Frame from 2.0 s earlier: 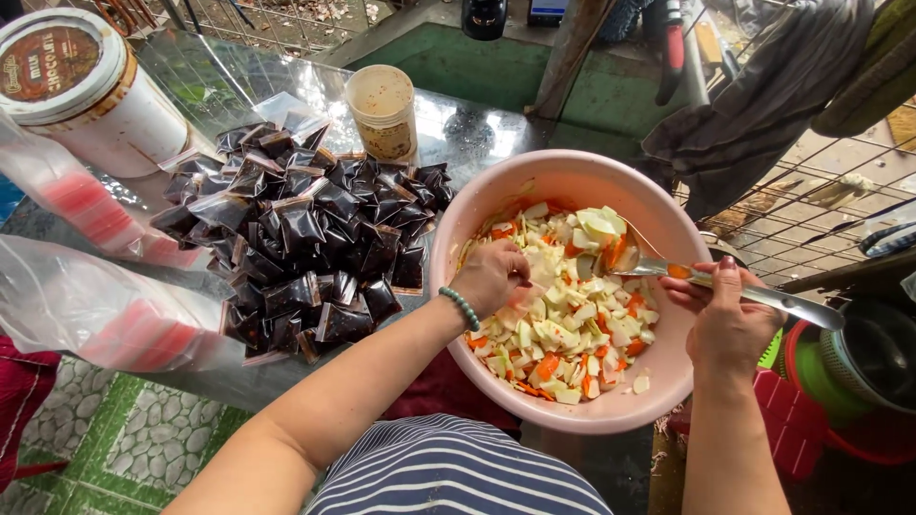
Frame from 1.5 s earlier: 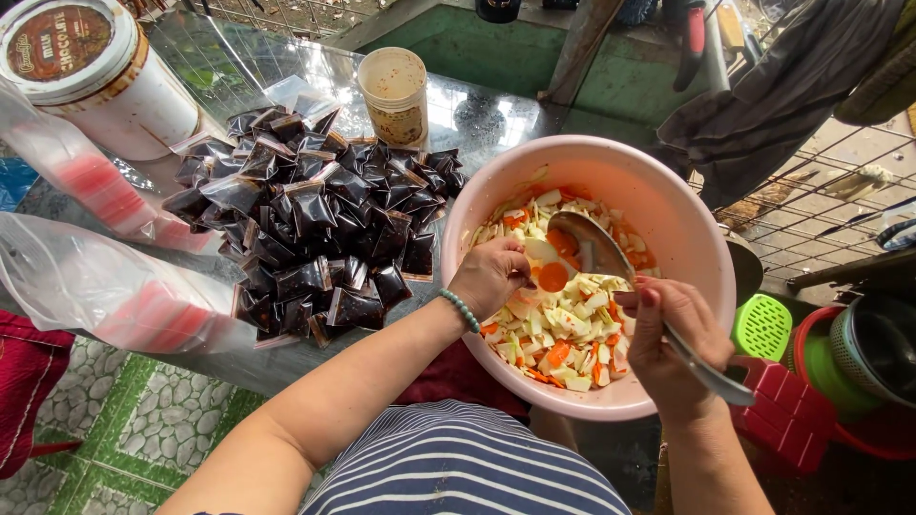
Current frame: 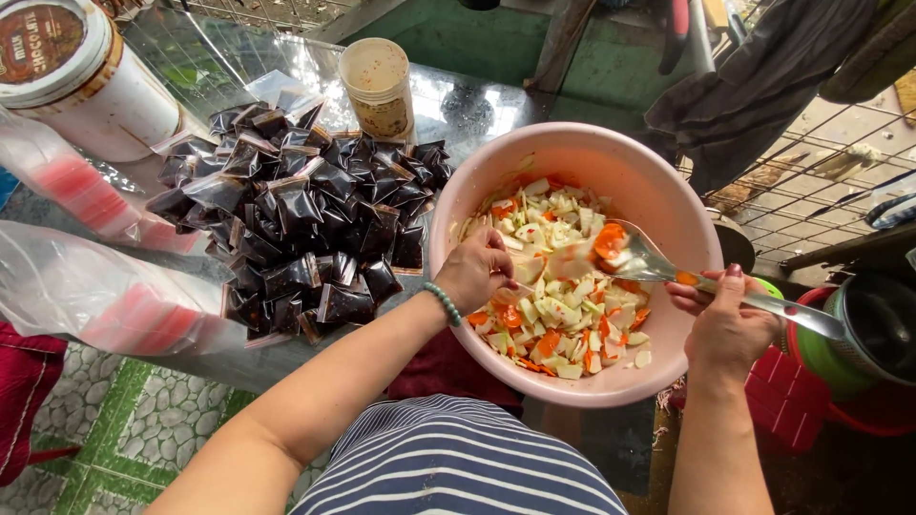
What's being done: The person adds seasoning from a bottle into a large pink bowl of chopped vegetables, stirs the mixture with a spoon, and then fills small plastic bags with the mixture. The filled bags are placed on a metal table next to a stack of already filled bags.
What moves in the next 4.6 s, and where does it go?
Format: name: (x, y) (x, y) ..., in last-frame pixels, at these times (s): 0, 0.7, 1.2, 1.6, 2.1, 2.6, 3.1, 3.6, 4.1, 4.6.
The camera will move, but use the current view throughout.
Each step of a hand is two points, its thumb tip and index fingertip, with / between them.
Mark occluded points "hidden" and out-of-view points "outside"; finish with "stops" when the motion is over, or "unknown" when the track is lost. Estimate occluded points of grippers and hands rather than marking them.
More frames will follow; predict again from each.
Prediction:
long metal spoon: (701, 283) (646, 298) (687, 306) stops
small clear zip bag: (512, 286) (524, 271) (523, 277) (524, 276) (525, 277) (520, 282) (516, 279) (518, 276) (515, 283) (512, 281)
left hand: (508, 280)/(509, 276) (517, 290)/(514, 281) (517, 301)/(520, 281) (518, 297)/(515, 285) (519, 297)/(515, 287) (511, 303)/(506, 289) (498, 297)/(501, 290) (505, 290)/(508, 280) (507, 292)/(509, 283) (513, 295)/(510, 285)
right hand: (739, 266)/(715, 276) (643, 291)/(637, 290) (738, 324)/(783, 313) (539, 286)/(550, 275) (544, 290)/(551, 289) (596, 291)/(608, 271) (667, 388)/(697, 413) (546, 296)/(519, 259) (521, 289)/(520, 280) (523, 276)/(523, 269)

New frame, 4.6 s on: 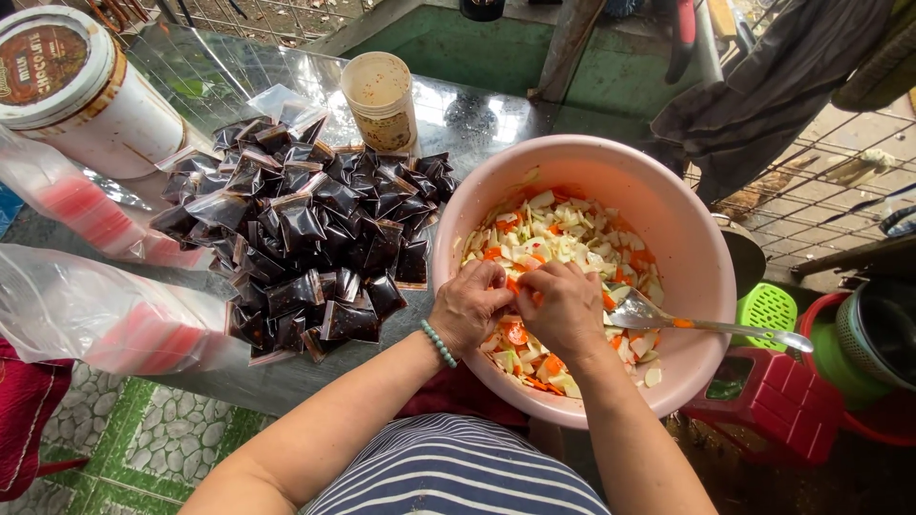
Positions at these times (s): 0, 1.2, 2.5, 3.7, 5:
small clear zip bag: (514, 298) (510, 292) (524, 315) (519, 317) (525, 307)
left hand: (515, 311)/(511, 301) (499, 275)/(506, 270) (523, 315)/(522, 306) (517, 307)/(517, 303) (514, 296)/(502, 296)
right hand: (524, 292)/(525, 285) (529, 317)/(530, 307) (542, 327)/(539, 315) (529, 311)/(532, 292) (554, 306)/(568, 301)

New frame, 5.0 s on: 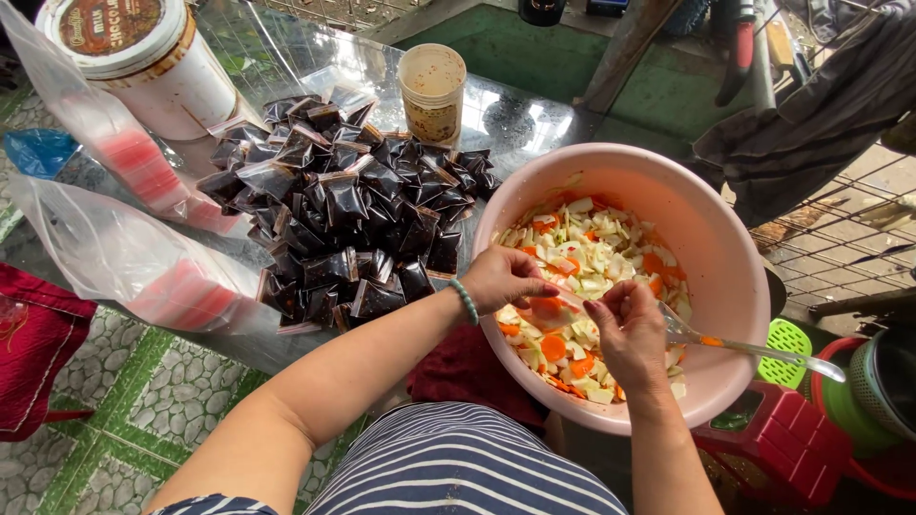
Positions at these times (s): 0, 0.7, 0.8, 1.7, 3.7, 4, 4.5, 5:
small clear zip bag: (551, 305) (451, 209) (475, 201) stops
small clear zip bag: (336, 84) (336, 84) (336, 84) (336, 84) (405, 64) (424, 199) (495, 298) (518, 283)
dark red cloth: (465, 372) (444, 363) (445, 368) (435, 382) (447, 314) (431, 303) (481, 361) (481, 361)
left hand: (550, 289)/(537, 288) (435, 261)/(436, 254) (461, 335)/(457, 328) (447, 347)/(463, 354) (420, 112)/(425, 113) (430, 213)/(423, 193) (512, 280)/(493, 255) (527, 292)/(530, 287)
right hand: (589, 303)/(604, 299) (468, 368)/(465, 344) (468, 363)/(472, 353) (445, 374)/(450, 315) (430, 362)/(447, 289) (436, 322)/(454, 254) (534, 294)/(528, 275) (540, 312)/(536, 290)

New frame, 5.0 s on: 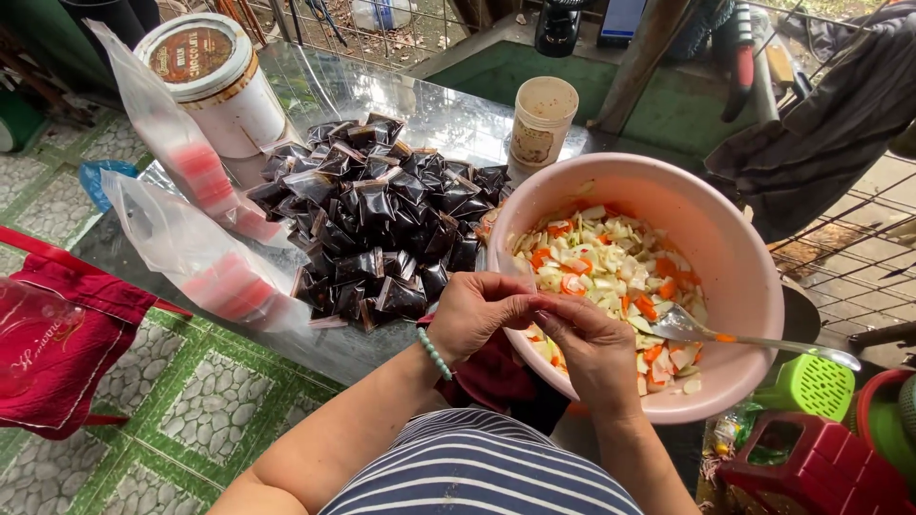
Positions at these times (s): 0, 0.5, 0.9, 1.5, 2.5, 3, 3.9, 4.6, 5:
long metal spoon: (737, 340) (737, 340) (737, 340) (737, 340) (725, 286) (741, 323) (631, 278) (740, 359) (774, 338)
small clear zip bag: (518, 283) (526, 300) (539, 300) (567, 294) (579, 286) (588, 275) (550, 257) (562, 265) (587, 275)
left hand: (531, 299)/(535, 296) (532, 304)/(534, 306) (531, 308)/(531, 318) (549, 317)/(561, 298) (566, 292)/(570, 284) (582, 283)/(582, 279) (547, 266)/(545, 260) (550, 275)/(549, 270) (580, 288)/(580, 282)
right hand: (543, 317)/(539, 297) (539, 315)/(534, 303) (559, 296)/(561, 287) (580, 301)/(579, 300) (729, 274)/(726, 271) (794, 308)/(767, 314) (639, 273)/(635, 269) (753, 340)/(739, 342) (837, 335)/(797, 339)

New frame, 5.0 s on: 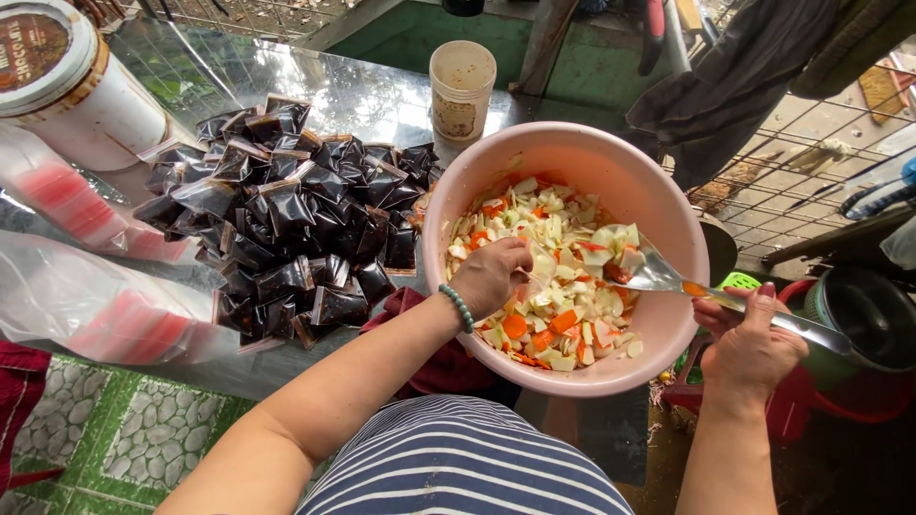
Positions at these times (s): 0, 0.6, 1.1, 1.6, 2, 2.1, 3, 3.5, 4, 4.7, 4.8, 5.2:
long metal spoon: (711, 295) (592, 291) (665, 290) (696, 287) (652, 282) (659, 290) (632, 281) (582, 292) stops
small clear zip bag: (530, 267) (503, 285) (519, 279) (515, 277) (513, 274) (512, 274) (517, 273) (511, 278) (503, 294) (514, 279) (514, 277) (510, 292)
left hand: (525, 274)/(524, 267) (504, 273)/(509, 269) (510, 284)/(508, 279) (504, 278)/(503, 276) (504, 279)/(500, 277) (503, 279)/(501, 274) (504, 281)/(504, 279) (503, 288)/(501, 283) (500, 292)/(495, 291) (497, 265)/(496, 266) (501, 267)/(497, 269) (492, 279)/(490, 279)
right hand: (767, 287)/(733, 295) (610, 304)/(607, 298) (678, 272)/(671, 276) (751, 270)/(721, 281) (663, 265)/(652, 271) (678, 271)/(663, 278) (667, 278)/(654, 287) (722, 336)/(748, 319) (511, 284)/(507, 275) (528, 295)/(529, 289) (536, 290)/(535, 285) (534, 298)/(531, 286)

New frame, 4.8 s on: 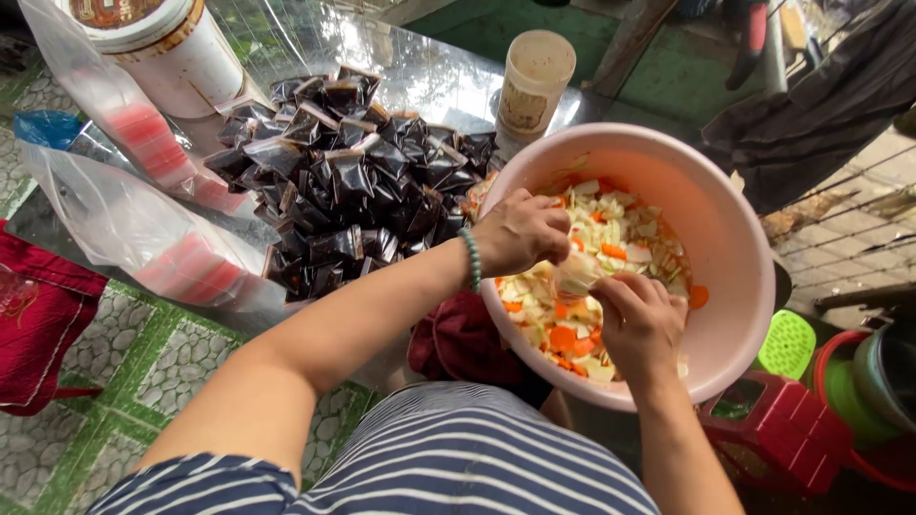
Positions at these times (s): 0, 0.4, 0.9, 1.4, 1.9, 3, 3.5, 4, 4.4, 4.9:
small clear zip bag: (574, 276) (567, 290) (560, 295) (565, 298) (563, 306) (567, 302) (575, 312) (574, 306) (480, 160) (481, 207)
left hand: (561, 265)/(556, 266) (548, 275)/(547, 274) (551, 283)/(551, 261) (556, 285)/(557, 256) (553, 289)/(563, 285) (574, 278)/(564, 283) (569, 270)/(558, 276) (574, 286)/(559, 282) (459, 139)/(465, 142) (301, 215)/(288, 207)
right hand: (597, 293)/(597, 287) (592, 300)/(590, 288) (576, 311)/(571, 281) (577, 321)/(569, 292) (588, 315)/(596, 298) (575, 289)/(583, 278) (597, 324)/(607, 313) (608, 307)/(614, 302) (495, 337)/(491, 317) (453, 348)/(450, 345)

